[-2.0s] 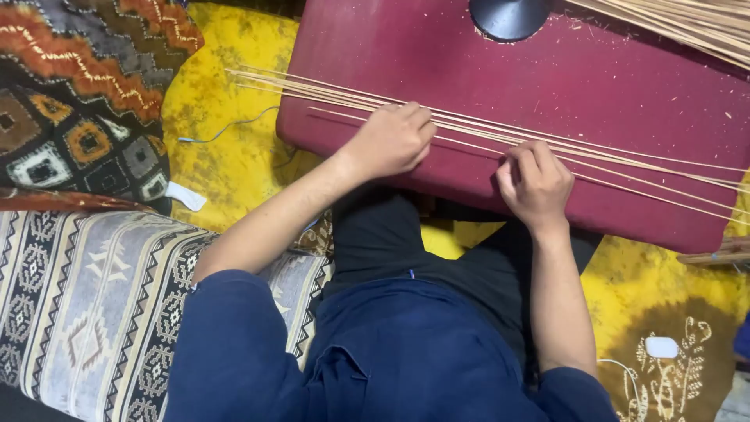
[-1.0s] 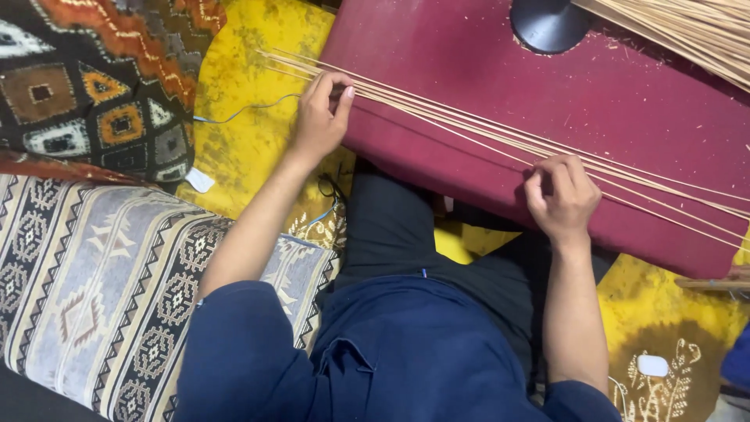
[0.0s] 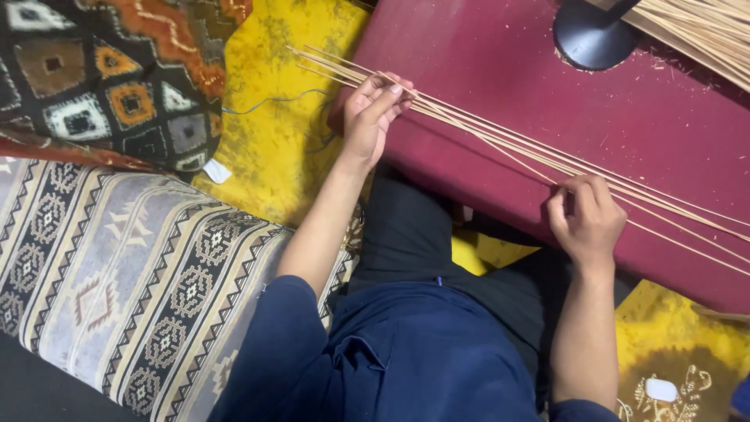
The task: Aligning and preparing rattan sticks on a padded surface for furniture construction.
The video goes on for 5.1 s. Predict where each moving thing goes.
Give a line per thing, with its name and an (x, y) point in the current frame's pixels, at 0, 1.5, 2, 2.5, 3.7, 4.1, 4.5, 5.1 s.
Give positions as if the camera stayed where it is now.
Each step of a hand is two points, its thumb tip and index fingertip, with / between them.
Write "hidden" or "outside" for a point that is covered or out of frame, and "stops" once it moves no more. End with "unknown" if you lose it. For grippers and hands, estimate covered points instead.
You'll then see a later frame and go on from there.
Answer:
left hand: (393, 91)/(395, 80) (386, 82)/(394, 78) (377, 78)/(394, 82) (389, 86)/(398, 79) (391, 87)/(398, 82) (380, 83)/(396, 85) (390, 89)/(399, 91) (384, 90)/(393, 91)

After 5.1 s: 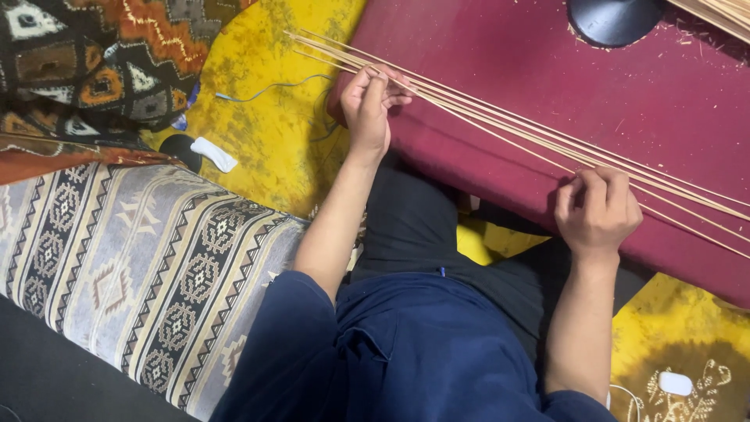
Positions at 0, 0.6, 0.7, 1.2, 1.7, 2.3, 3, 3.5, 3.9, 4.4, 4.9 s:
right hand: (584, 179)/(585, 173) (588, 168)/(579, 167) (589, 166)/(581, 166) (593, 166)/(589, 167) (593, 168)/(588, 168) (587, 172)/(584, 169) stops

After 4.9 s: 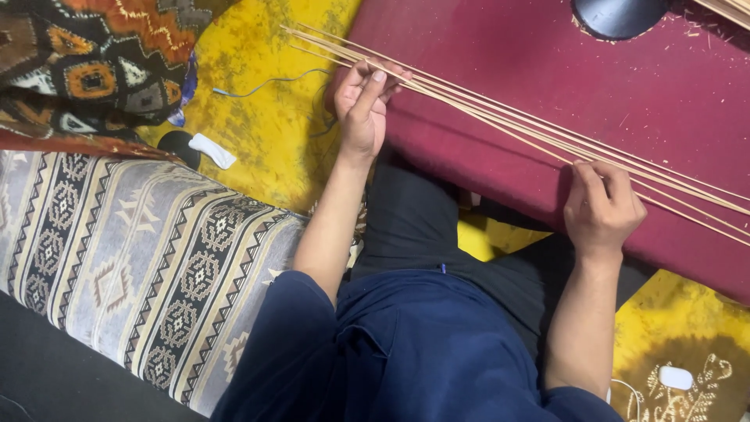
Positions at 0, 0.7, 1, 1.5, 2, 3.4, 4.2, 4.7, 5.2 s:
left hand: (379, 76)/(380, 73) (379, 79)/(377, 67) (378, 80)/(377, 67) (373, 73)/(379, 58) (373, 78)/(381, 62) (380, 88)/(381, 71) (379, 90)/(383, 79) (393, 91)/(400, 82) (418, 98)/(420, 86)
right hand: (588, 165)/(582, 164) (597, 165)/(583, 159) (595, 162)/(583, 159) (591, 157)/(587, 162) (593, 157)/(589, 162) (603, 163)/(593, 166) (599, 176)/(586, 165) (595, 172)/(586, 164) (591, 177)/(587, 163)

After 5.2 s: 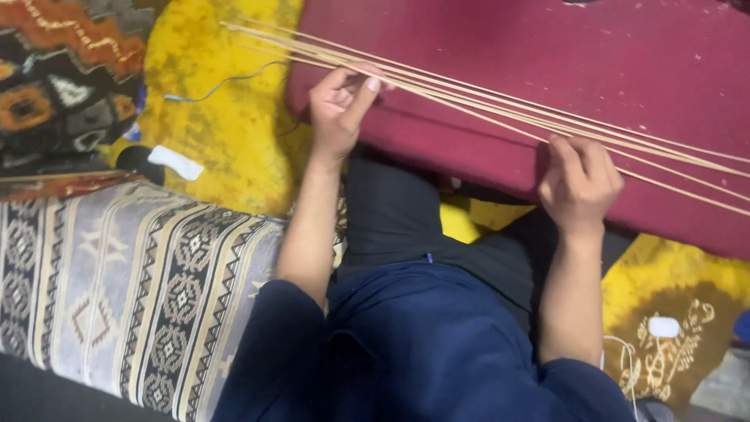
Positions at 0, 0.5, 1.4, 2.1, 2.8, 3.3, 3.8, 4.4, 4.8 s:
long thin rattan stick: (541, 140) (555, 147) (517, 209) (496, 225) (529, 216) (578, 134) (587, 137) (590, 138) (592, 141)
left hand: (377, 85)/(378, 71) (401, 98)/(404, 87) (523, 221)/(528, 218) (508, 233)/(511, 230) (525, 214)/(530, 206) (539, 112)/(537, 108) (534, 112)/(527, 113) (535, 114)/(534, 111) (537, 115)/(542, 112)
right hand: (561, 151)/(556, 138) (552, 147)/(543, 138) (541, 224)/(533, 218) (564, 249)/(551, 247) (545, 225)/(545, 220) (564, 130)/(570, 127) (563, 136)/(566, 132) (564, 128)/(565, 129) (565, 133)/(568, 138)

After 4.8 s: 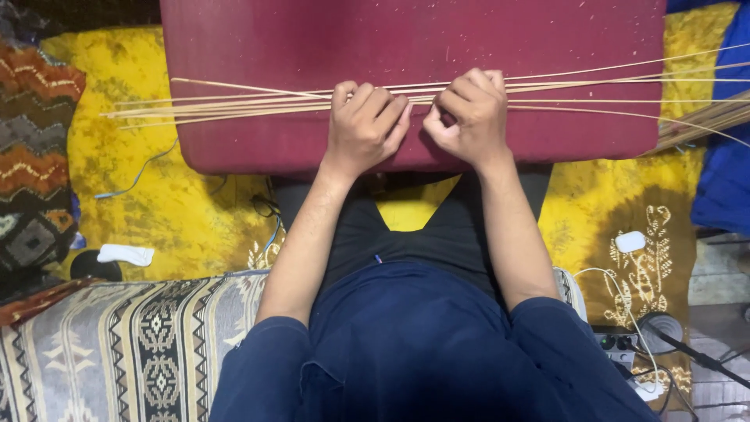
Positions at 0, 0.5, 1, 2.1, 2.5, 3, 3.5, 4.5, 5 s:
long thin rattan stick: (459, 104) (461, 110) (459, 106) (462, 105) (470, 105) stops
right hand: (438, 105)/(442, 109) (432, 109)/(432, 112) (426, 107)/(429, 107) (431, 116)/(426, 106) (430, 118)/(428, 106) (431, 120)/(429, 110) (436, 112)/(427, 113) (428, 109)/(427, 104) (433, 110)/(427, 103)

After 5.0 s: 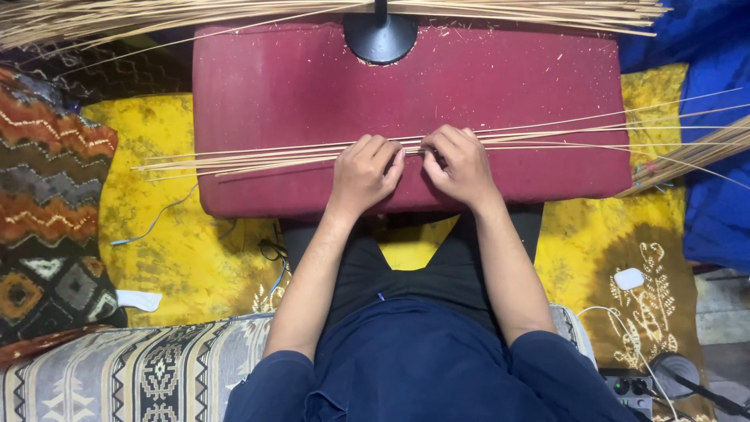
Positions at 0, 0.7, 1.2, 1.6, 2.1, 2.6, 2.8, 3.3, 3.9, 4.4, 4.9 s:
long thin rattan stick: (464, 149) (464, 149) (462, 149) (460, 150) (460, 149) (458, 140) (453, 134) (454, 137) (455, 138) stops
left hand: (400, 151)/(398, 149) (400, 151)/(398, 149) (406, 154)/(391, 154) (406, 155)/(390, 155) (408, 152)/(383, 154) (398, 147)/(389, 145) (386, 139)/(378, 138) (389, 142)/(386, 139) (397, 145)/(390, 142) (378, 138)/(369, 140) (373, 136)/(365, 137)
right hand: (427, 152)/(422, 146) (426, 151)/(421, 145) (423, 152)/(422, 149) (423, 152)/(421, 148) (424, 149)/(422, 147) (429, 146)/(423, 141) (441, 138)/(434, 134) (437, 142)/(430, 140) (432, 145)/(424, 144) (448, 137)/(440, 134) (455, 132)/(451, 128)

